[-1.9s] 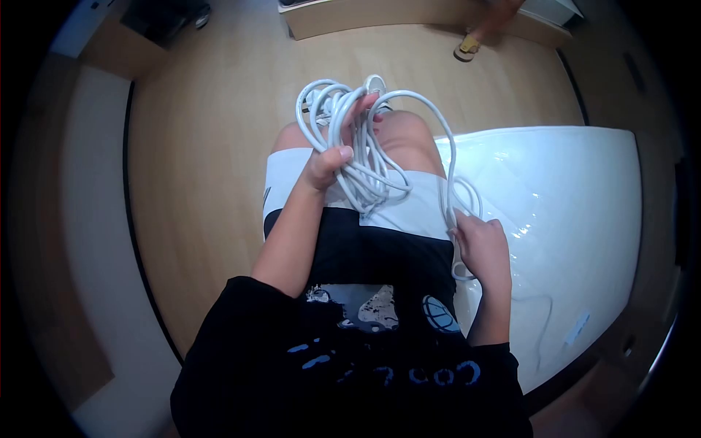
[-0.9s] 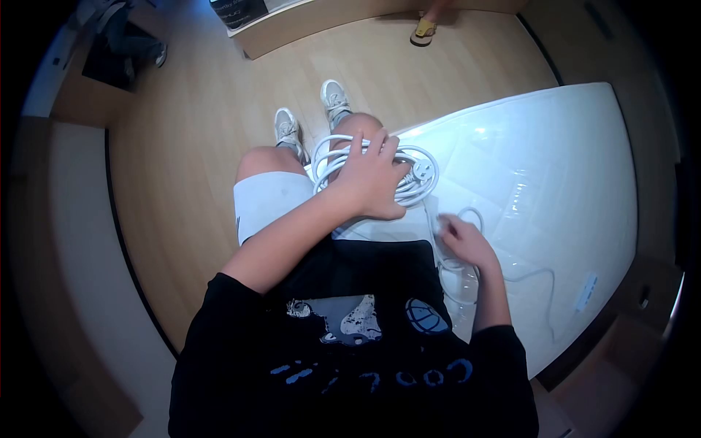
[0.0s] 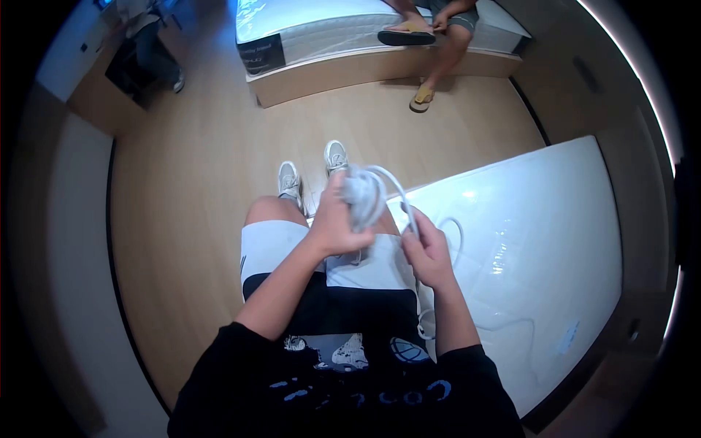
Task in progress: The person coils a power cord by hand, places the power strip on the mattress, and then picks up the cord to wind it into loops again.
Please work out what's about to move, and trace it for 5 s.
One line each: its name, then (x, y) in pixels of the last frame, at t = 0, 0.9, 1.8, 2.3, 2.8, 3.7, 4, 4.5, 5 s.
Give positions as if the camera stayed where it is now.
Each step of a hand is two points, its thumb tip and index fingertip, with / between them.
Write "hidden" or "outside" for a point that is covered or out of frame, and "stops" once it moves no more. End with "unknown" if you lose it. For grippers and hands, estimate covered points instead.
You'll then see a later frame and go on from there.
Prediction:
white power cord with plug: (363, 203) (306, 213) (188, 233) (173, 240) (200, 254) (287, 188) (352, 208) (442, 247) (401, 263)
left hand: (372, 225)/(364, 180) (330, 249)/(325, 174) (157, 254)/(145, 202) (151, 269)/(130, 216) (168, 261)/(186, 194) (302, 174)/(289, 169) (350, 182)/(360, 186) (349, 306)/(357, 278) (336, 260)/(338, 266)
right hand: (409, 231)/(403, 207) (360, 253)/(332, 233) (373, 244)/(375, 222) (400, 227)/(397, 224) (284, 213)/(275, 189) (289, 220)/(284, 212) (355, 207)/(354, 204) (474, 249)/(468, 243) (448, 273)/(435, 268)

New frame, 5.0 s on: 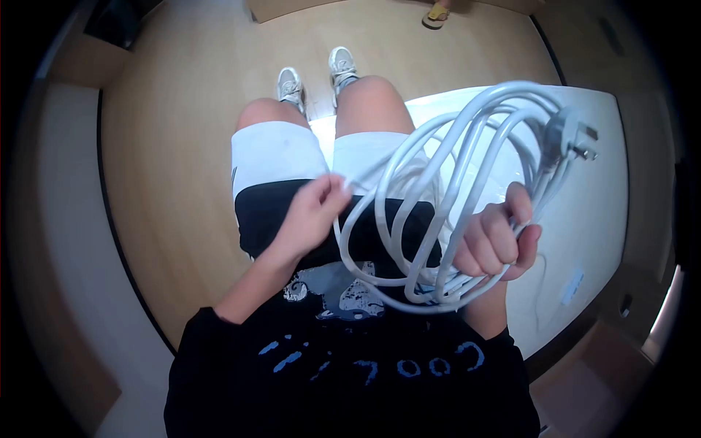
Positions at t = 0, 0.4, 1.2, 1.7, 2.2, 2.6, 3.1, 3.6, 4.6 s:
white power cord with plug: (455, 197) (410, 198) (395, 189) (394, 190) (393, 190) (395, 190) (388, 192) (411, 198) (399, 157)
left hand: (346, 185)/(348, 193) (355, 149)/(386, 142) (346, 166)/(359, 168) (351, 153)/(362, 179) (341, 153)/(366, 181) (348, 152)/(368, 173) (350, 160)/(373, 170) (385, 215)/(377, 200) (381, 181)/(369, 154)
right hand: (542, 227)/(526, 217) (465, 212)/(449, 208) (423, 187)/(423, 187) (402, 199)/(397, 194) (401, 196)/(394, 189) (408, 203)/(398, 188) (394, 197)/(393, 190) (425, 194)/(451, 165) (404, 163)/(429, 135)

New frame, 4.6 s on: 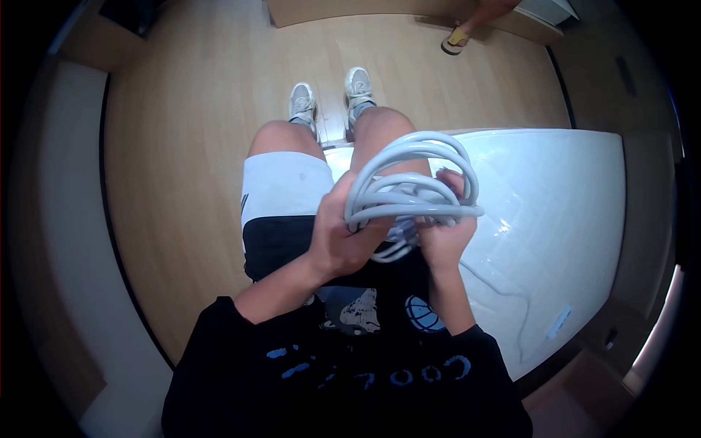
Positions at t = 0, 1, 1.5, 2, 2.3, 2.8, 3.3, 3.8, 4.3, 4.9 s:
white power cord with plug: (412, 195) (503, 182) (420, 165) (444, 154) (442, 155) (454, 179) (452, 176) (434, 200) (409, 208) (407, 204)
left hand: (396, 215)/(388, 191) (482, 255)/(477, 186) (402, 147)/(401, 149) (431, 212)/(410, 155) (428, 228)/(423, 174) (426, 213)/(444, 173) (422, 217)/(461, 187) (412, 208)/(470, 169) (396, 205)/(373, 155) (392, 188)/(390, 163)
right hand: (416, 200)/(439, 175) (507, 167)/(518, 153) (447, 185)/(440, 159) (447, 157)/(442, 150) (454, 134)/(445, 134) (487, 144)/(478, 148) (491, 167)/(465, 165) (445, 216)/(441, 180) (438, 184)/(435, 194) (437, 186)/(433, 192)

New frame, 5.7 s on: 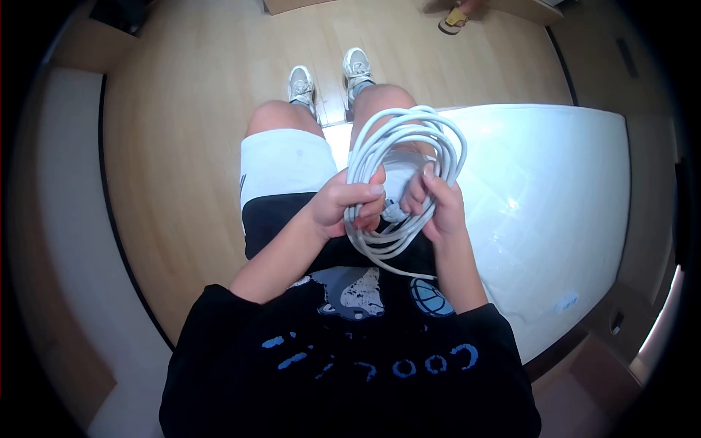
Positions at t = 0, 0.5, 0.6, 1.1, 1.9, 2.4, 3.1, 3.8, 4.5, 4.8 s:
white power cord with plug: (403, 183) (401, 179) (405, 180) (410, 181) (421, 184) (428, 187) (419, 176) (418, 165) (418, 164) (412, 202)
left hand: (379, 188)/(371, 189) (382, 170)/(373, 180) (385, 170)/(382, 176) (383, 179)/(407, 183) (388, 211)/(421, 196) (369, 246)/(418, 212) (372, 236)/(402, 215) (389, 218)/(402, 197) (369, 215)/(389, 183) (352, 236)/(381, 201)
right hand: (425, 169)/(426, 178) (427, 167)/(425, 174) (439, 171)/(437, 179) (436, 182)/(435, 182) (453, 178)/(449, 170) (457, 203)/(448, 172) (442, 188)/(439, 160) (460, 157)/(459, 162) (451, 175)/(445, 150) (536, 185)/(472, 142)

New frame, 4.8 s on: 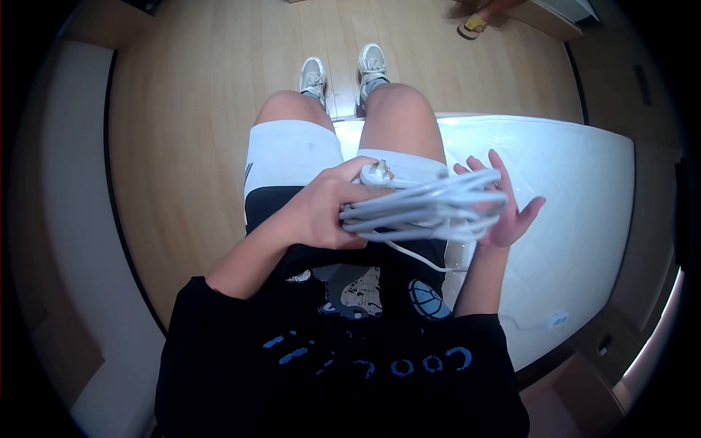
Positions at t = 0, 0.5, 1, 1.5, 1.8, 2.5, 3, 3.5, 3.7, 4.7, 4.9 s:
white power cord with plug: (425, 206) (418, 198) (433, 184) (434, 201) (432, 195) (427, 204) (425, 211) (422, 202) (421, 206) (427, 193) (425, 191)
left hand: (361, 235)/(395, 202) (371, 210)/(388, 197) (419, 165)/(406, 137) (418, 167)/(414, 137) (423, 160)/(423, 134) (425, 159)/(448, 143) (446, 179)/(443, 173) (436, 165)/(448, 155) (432, 171)/(455, 169) (411, 201)/(392, 174) (409, 195)/(404, 176)
right hand: (545, 201)/(487, 152) (435, 240)/(444, 168) (458, 177)/(454, 171) (454, 201)/(446, 202) (449, 196)/(450, 178) (442, 203)/(460, 166) (443, 205)/(457, 170) (439, 213)/(467, 172) (439, 217)/(465, 174) (453, 199)/(469, 169) (451, 198)/(466, 169)

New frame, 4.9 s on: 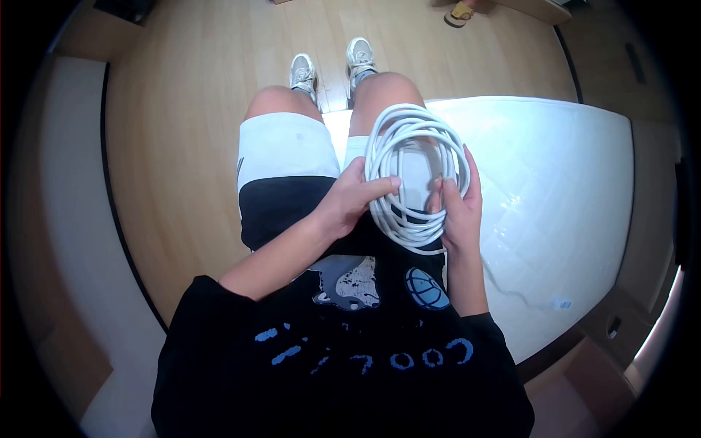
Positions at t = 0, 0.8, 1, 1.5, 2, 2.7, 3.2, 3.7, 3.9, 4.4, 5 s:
white power cord with plug: (416, 175) (416, 176) (417, 176) (411, 174) (394, 155) (387, 216) (404, 200) (408, 118) (375, 112) (352, 23) (350, 70)
left hand: (398, 180)/(394, 162) (399, 183)/(386, 135) (396, 176)/(383, 135) (392, 175)/(395, 153) (390, 128)/(397, 123) (397, 203)/(403, 186) (343, 198)/(319, 143) (375, 194)/(372, 132) (348, 154)/(339, 116) (311, 39)/(310, 27) (322, 80)/(324, 69)
right hand: (444, 181)/(458, 151) (440, 191)/(461, 157) (440, 198)/(463, 161) (439, 189)/(457, 152) (435, 180)/(438, 139) (399, 210)/(418, 149) (432, 213)/(434, 208) (432, 138)/(438, 132) (400, 127)/(408, 122) (381, 45)/(387, 42) (371, 84)/(372, 86)

